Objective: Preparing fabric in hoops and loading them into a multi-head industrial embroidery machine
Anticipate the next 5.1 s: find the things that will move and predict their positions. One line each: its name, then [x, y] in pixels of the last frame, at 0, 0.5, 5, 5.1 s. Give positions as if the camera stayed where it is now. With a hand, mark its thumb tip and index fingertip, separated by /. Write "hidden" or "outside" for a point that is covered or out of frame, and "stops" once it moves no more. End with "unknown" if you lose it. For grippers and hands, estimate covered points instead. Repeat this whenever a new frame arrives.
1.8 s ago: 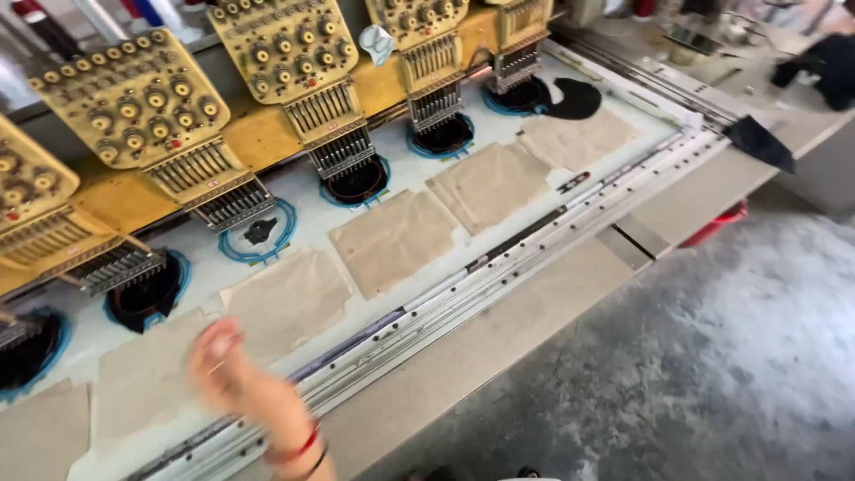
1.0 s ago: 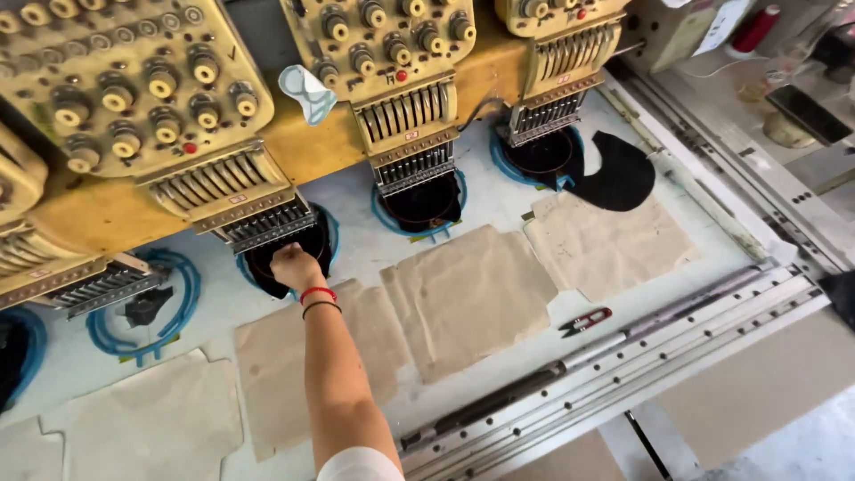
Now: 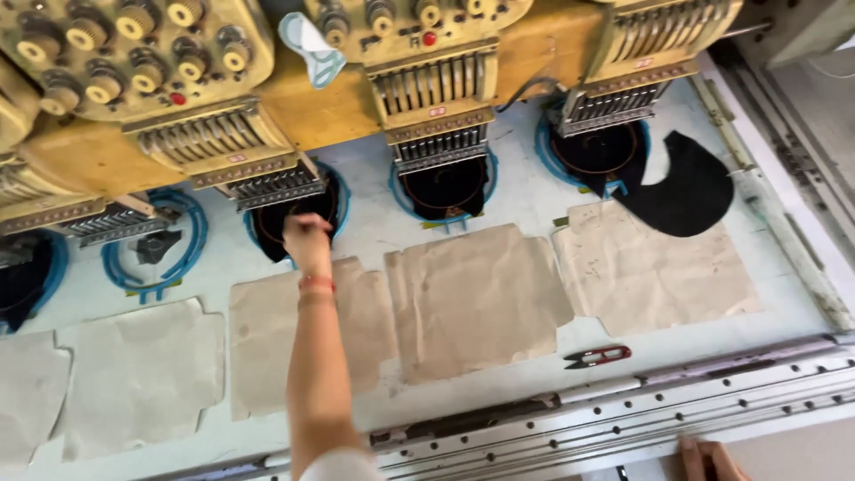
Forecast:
red thread snips: [597, 357] [597, 357] outside outside
left hand: [313, 229]/[324, 225] [462, 180]/[457, 174] outside outside

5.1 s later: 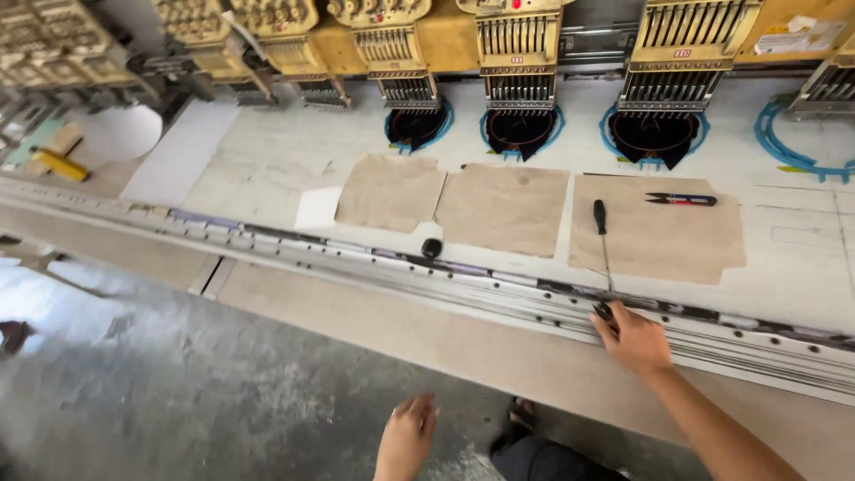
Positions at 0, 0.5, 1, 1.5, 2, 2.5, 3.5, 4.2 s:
red thread snips: [605, 314] [613, 320] [640, 336] [641, 334] [641, 330] [631, 298] [505, 201] [505, 201]
yellow embroidery thread: hidden hidden hidden hidden hidden [496, 97] [503, 102] [510, 70]
left hand: [434, 410]/[434, 396] [470, 202]/[473, 199] [528, 117]/[527, 123] [525, 164]/[528, 165] [502, 33]/[506, 22] [493, 128]/[489, 128] [490, 144]/[491, 144] [509, 80]/[516, 80]
right hand: [593, 320]/[609, 312] [596, 316]/[615, 308] [618, 320]/[639, 321] [619, 320]/[640, 321] [618, 314]/[641, 314] [611, 276]/[625, 263] [497, 136]/[481, 119] [511, 53]/[508, 57]

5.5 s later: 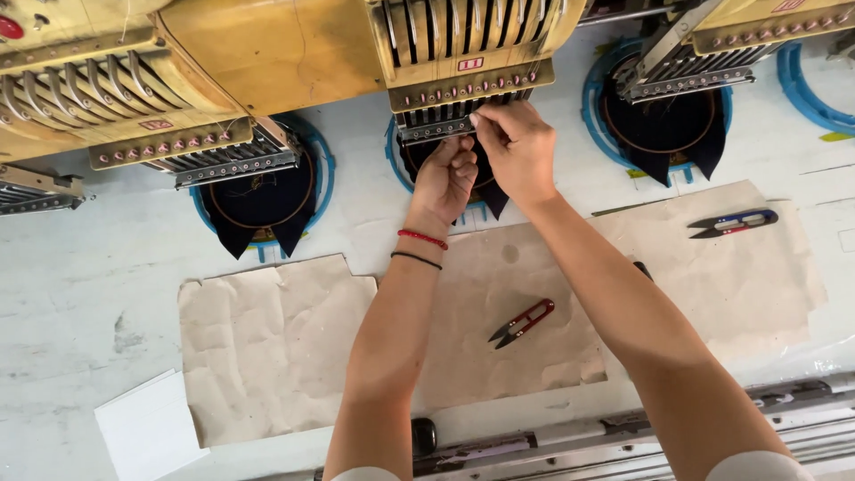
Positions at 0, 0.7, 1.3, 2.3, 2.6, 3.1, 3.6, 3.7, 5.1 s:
yellow embroidery thread: [472, 128] [468, 180] [463, 145] hidden hidden hidden hidden hidden hidden
left hand: [453, 139]/[464, 133] [467, 168]/[470, 171] [457, 147]/[466, 138] [451, 148]/[454, 139] [451, 148]/[454, 139] [450, 148]/[454, 142] [450, 148]/[454, 141] [450, 148]/[455, 140] [449, 140]/[455, 145]
right hand: [476, 114]/[475, 116] [483, 158]/[466, 160] [469, 145]/[471, 143] stops

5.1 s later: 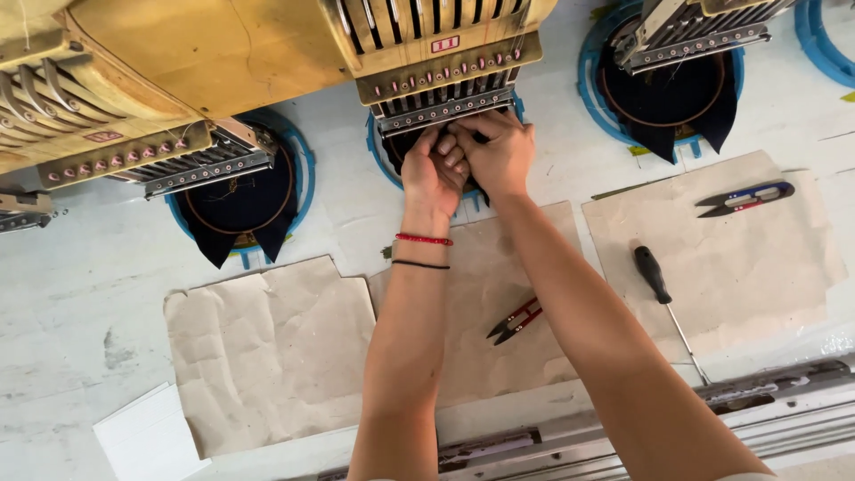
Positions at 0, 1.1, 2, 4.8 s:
right hand: [456, 127]/[455, 126] [457, 123]/[456, 123] [455, 123]/[455, 119] outside

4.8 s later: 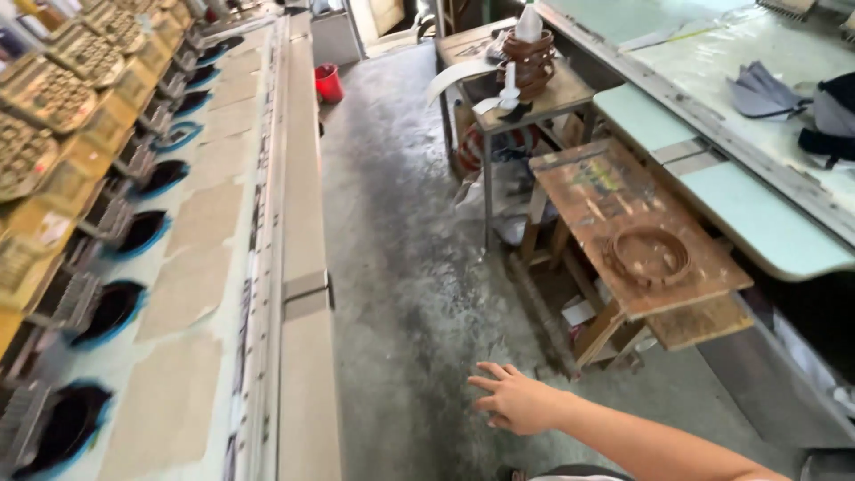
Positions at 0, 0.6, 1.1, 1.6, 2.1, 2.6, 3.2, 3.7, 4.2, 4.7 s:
brown outer hoop ring: hidden hidden hidden hidden hidden hidden [530, 39] [548, 6] [476, 16] [486, 48]
thin brown inner hoop ring: hidden hidden hidden hidden hidden hidden [521, 13] outside outside [486, 21]
right hand: [490, 423]/[477, 413] [446, 214]/[444, 211] [454, 96]/[456, 92] [453, 43]/[461, 41] [481, 63]/[488, 63] [511, 16]/[510, 8] [511, 36]/[505, 41] [520, 8]/[523, 4] outside [492, 43]/[501, 40]

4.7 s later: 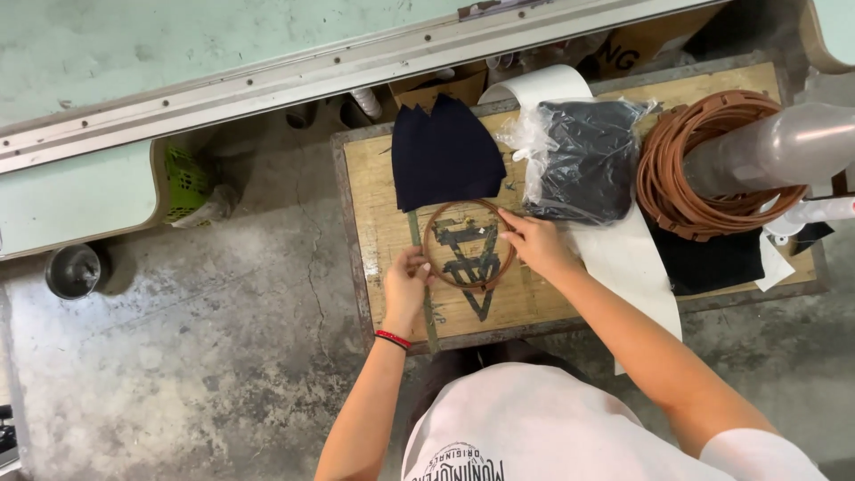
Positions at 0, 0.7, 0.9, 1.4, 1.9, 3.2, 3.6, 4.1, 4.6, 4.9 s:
thin brown inner hoop ring: [468, 243] [469, 242] [477, 239] [622, 272] [621, 271] [621, 271] [613, 275] [468, 242] stops
navy notched fabric panel: [446, 154] [446, 154] [446, 154] [451, 152] [475, 196] [469, 255] stops
left hand: [427, 266]/[420, 250] [434, 259]/[422, 239] [436, 249]/[423, 232] [448, 183]/[453, 179] [465, 194]/[466, 193] [418, 247]/[406, 233] [417, 246]/[406, 232] [420, 249]/[404, 232] [421, 260]/[401, 234] [417, 257]/[396, 230]
right hand: [503, 234]/[499, 212] [508, 243]/[507, 215] [516, 250]/[515, 216] [655, 271]/[671, 235] [470, 261]/[496, 207] [521, 240]/[532, 214] [574, 306]/[581, 306] [481, 281]/[474, 281] [514, 242]/[523, 214] [517, 243]/[525, 218]

